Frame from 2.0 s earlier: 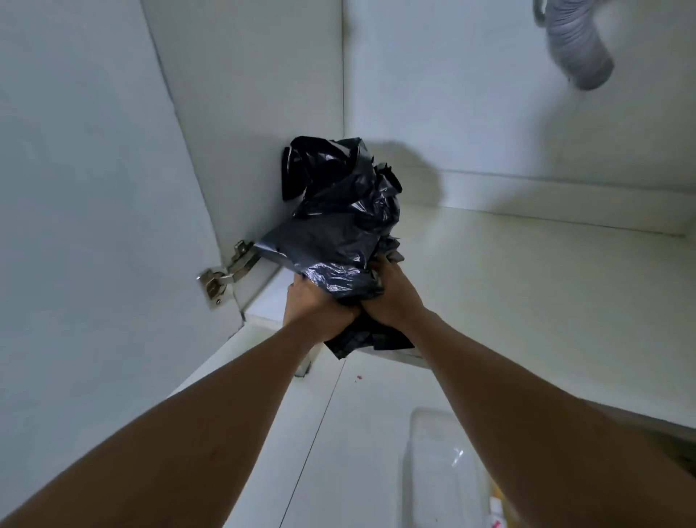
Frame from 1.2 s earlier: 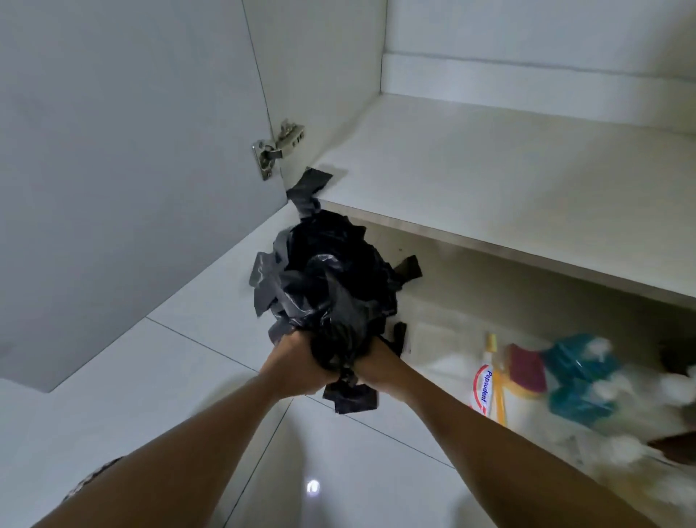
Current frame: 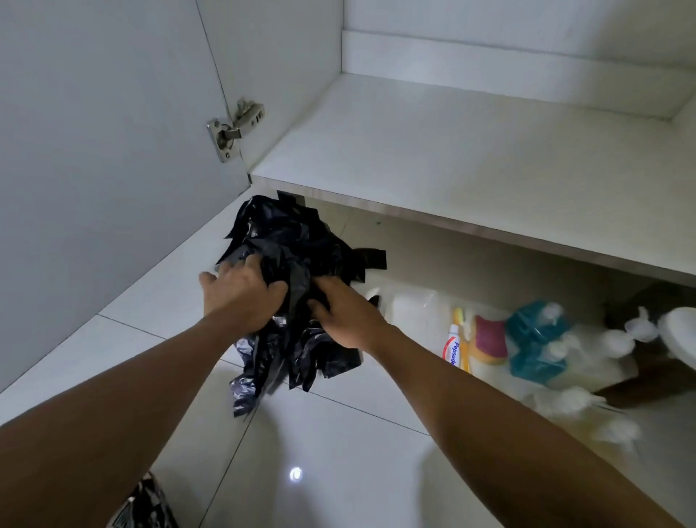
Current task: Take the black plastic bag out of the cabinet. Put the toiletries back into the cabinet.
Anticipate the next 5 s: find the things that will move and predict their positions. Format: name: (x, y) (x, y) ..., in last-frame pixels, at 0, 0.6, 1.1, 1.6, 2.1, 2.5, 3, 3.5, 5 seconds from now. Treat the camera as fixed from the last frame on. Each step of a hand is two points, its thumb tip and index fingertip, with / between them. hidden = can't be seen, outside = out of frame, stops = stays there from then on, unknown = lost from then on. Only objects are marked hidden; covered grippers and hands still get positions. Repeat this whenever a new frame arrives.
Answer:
red and white toothpaste tube: (451, 351) (451, 351) (451, 351) (451, 351) (451, 351) (451, 361) (459, 391) (423, 360) (393, 340)
yellow toothbrush: (463, 346) (463, 346) (463, 346) (463, 346) (463, 346) (474, 364) (477, 372) (478, 316) (408, 332)
clear plastic container: (411, 318) (411, 318) (411, 318) (411, 318) (411, 318) (411, 318) (411, 318) (411, 318) (397, 340)
left hand: (276, 281)/(259, 269) (391, 269)/(383, 243) (442, 316)/(446, 288) (477, 341)/(474, 324) (448, 378)/(456, 358) (440, 429)/(450, 408) (451, 426)/(454, 396) (420, 380)/(426, 356) (391, 333)/(385, 308)
right hand: (311, 300)/(309, 291) (427, 274)/(424, 266) (474, 311)/(472, 303) (516, 313)/(512, 300) (471, 365)/(467, 369) (468, 373)/(469, 363) (475, 380)/(479, 363) (466, 327)/(474, 323) (398, 336)/(424, 316)

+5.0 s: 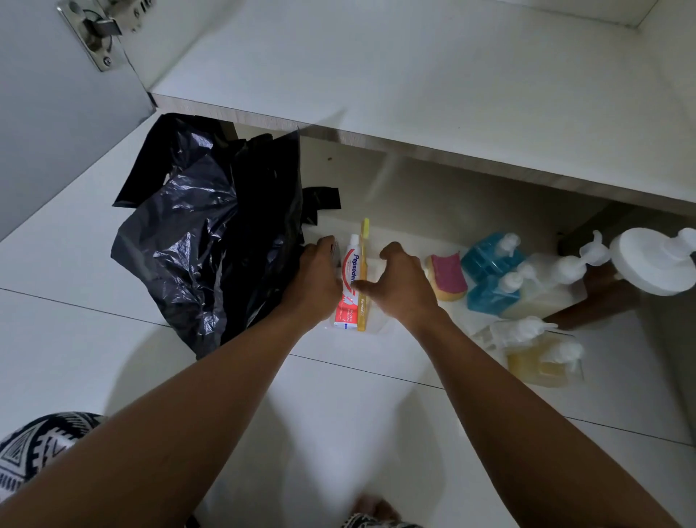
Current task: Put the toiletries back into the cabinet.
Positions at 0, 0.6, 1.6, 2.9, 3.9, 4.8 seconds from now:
red and white toothpaste tube: (349, 285) (378, 264) hidden hidden hidden hidden
yellow toothbrush: (363, 275) (396, 254) hidden hidden hidden hidden
clear plastic container: (353, 285) (406, 269) hidden hidden hidden hidden
left hand: (346, 278)/(338, 252) (363, 271)/(358, 263) unknown
right hand: (352, 280)/(380, 257) (428, 264)/(432, 256) unknown

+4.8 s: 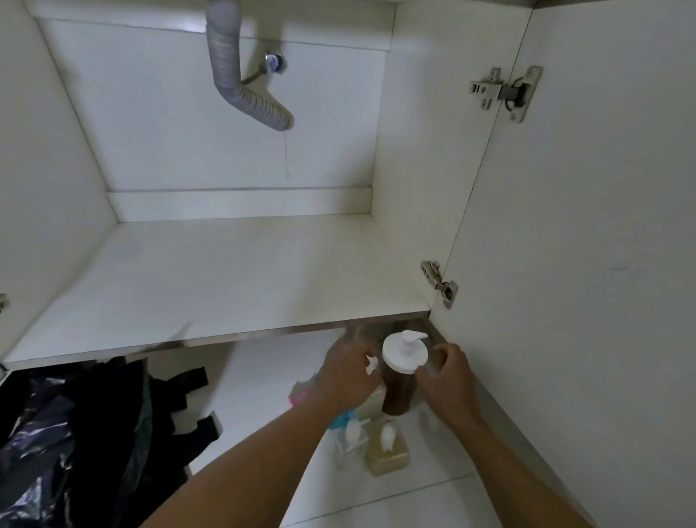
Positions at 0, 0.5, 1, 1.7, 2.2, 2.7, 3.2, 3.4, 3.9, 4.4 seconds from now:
large amber pump bottle: (401, 376) (404, 369) (420, 377) (366, 233) (354, 212) (353, 204) (354, 194) (355, 194) (361, 198) (361, 198)
left hand: (380, 368)/(375, 355) (403, 383)/(397, 371) (416, 362)/(409, 366) (365, 198)/(362, 188) (318, 233)/(311, 225) (317, 238)/(310, 233) (315, 239)/(308, 229) (315, 239)/(308, 231) (307, 258)/(308, 258) (317, 360)/(318, 345)
right hand: (417, 369)/(429, 352) (401, 376)/(404, 344) (404, 373)/(436, 345) (355, 205)/(385, 194) (345, 194)/(380, 181) (350, 188)/(368, 177) (358, 183)/(367, 169) (356, 187)/(367, 166) (359, 258)/(365, 246) (369, 330)/(370, 330)

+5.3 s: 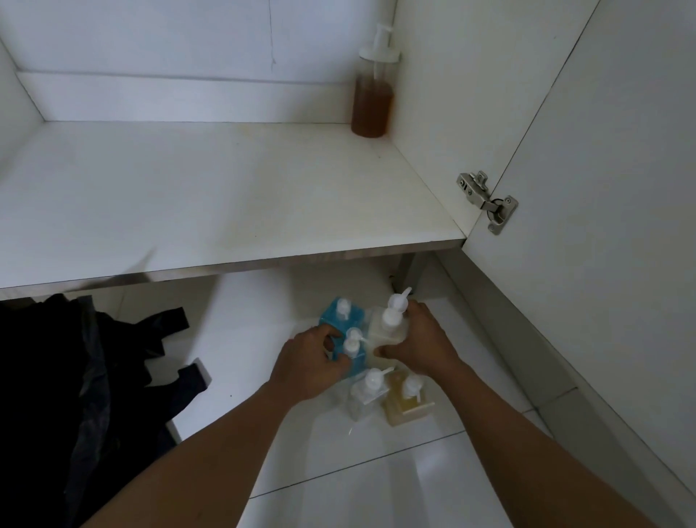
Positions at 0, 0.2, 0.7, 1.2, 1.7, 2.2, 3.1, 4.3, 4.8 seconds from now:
cream white pump bottle: (388, 330) (386, 332) (390, 328) (412, 333) (403, 237) (394, 169) (381, 122) (381, 114) (381, 114)
square blue pump bottle: (341, 318) (342, 319) (347, 314) (320, 319) (339, 223) (330, 187) (329, 146) (385, 145) (393, 142)
left hand: (351, 355)/(341, 341) (332, 336)/(329, 312) (356, 329)/(340, 298) (340, 347)/(311, 290) (362, 241)/(325, 185) (343, 192)/(317, 164) (326, 148)/(311, 119) (328, 171)/(345, 157) (322, 176)/(335, 171)
right hand: (373, 352)/(393, 305) (382, 353)/(394, 306) (389, 353)/(396, 301) (394, 352)/(427, 317) (395, 217)/(447, 191) (389, 141)/(423, 127) (385, 123)/(389, 96) (386, 141)/(397, 134) (378, 174)/(394, 144)

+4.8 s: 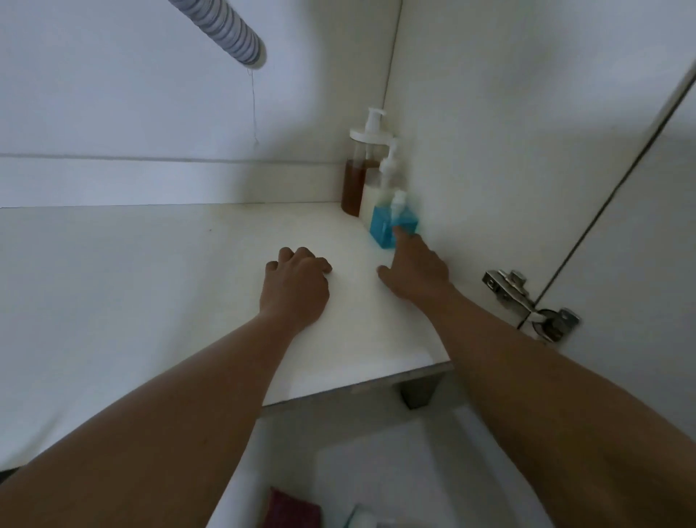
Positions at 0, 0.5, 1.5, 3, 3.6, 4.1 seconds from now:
yellow pump bottle: outside outside (452, 500) (402, 262) (403, 244) (403, 244)
clear pump bottle: outside outside outside (346, 285) (346, 285) (408, 285)
left hand: (314, 271)/(329, 262) (357, 467)/(356, 415) outside (339, 299)/(323, 271) (340, 299)/(321, 278) (366, 323)/(374, 283)
right hand: (380, 264)/(398, 229) (445, 454)/(437, 423) outside/(472, 496) (417, 290)/(422, 254) (417, 279)/(411, 231) (384, 271)/(421, 254)

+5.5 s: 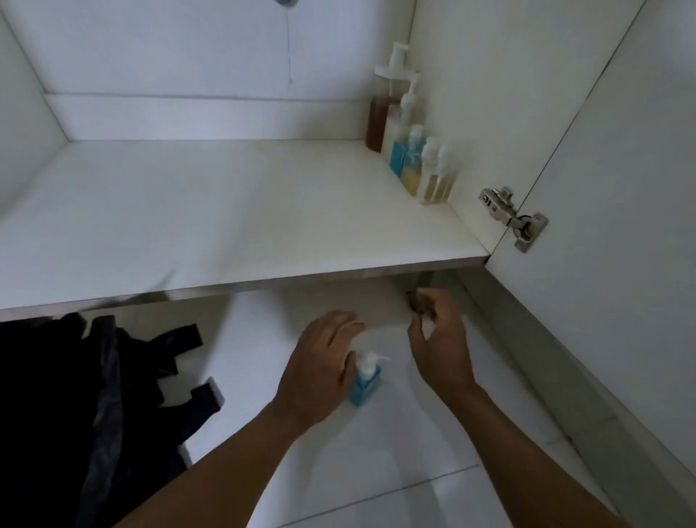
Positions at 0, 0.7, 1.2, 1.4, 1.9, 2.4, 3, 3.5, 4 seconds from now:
small blue pump bottle: (364, 382) (369, 370) (416, 234) (413, 222) (424, 203) (444, 192) (449, 186) stops
pink and yellow sponge: hidden (330, 377) (349, 220) (342, 219) (338, 218) (339, 215) (343, 196) (352, 143) (350, 138)
left hand: (352, 348)/(358, 324) (330, 404)/(325, 362) (363, 236)/(337, 221) (361, 238)/(335, 223) (334, 235)/(341, 222) (338, 238)/(339, 219) (340, 232)/(341, 214) (319, 188)/(299, 179) (310, 187)/(293, 185)
right hand: (414, 316)/(418, 292) (354, 387)/(373, 344) (396, 234)/(435, 205) (397, 214)/(431, 191) (410, 214)/(422, 183) (428, 215)/(440, 173) (356, 208)/(357, 194) (353, 151)/(352, 145) (350, 155)/(349, 139)

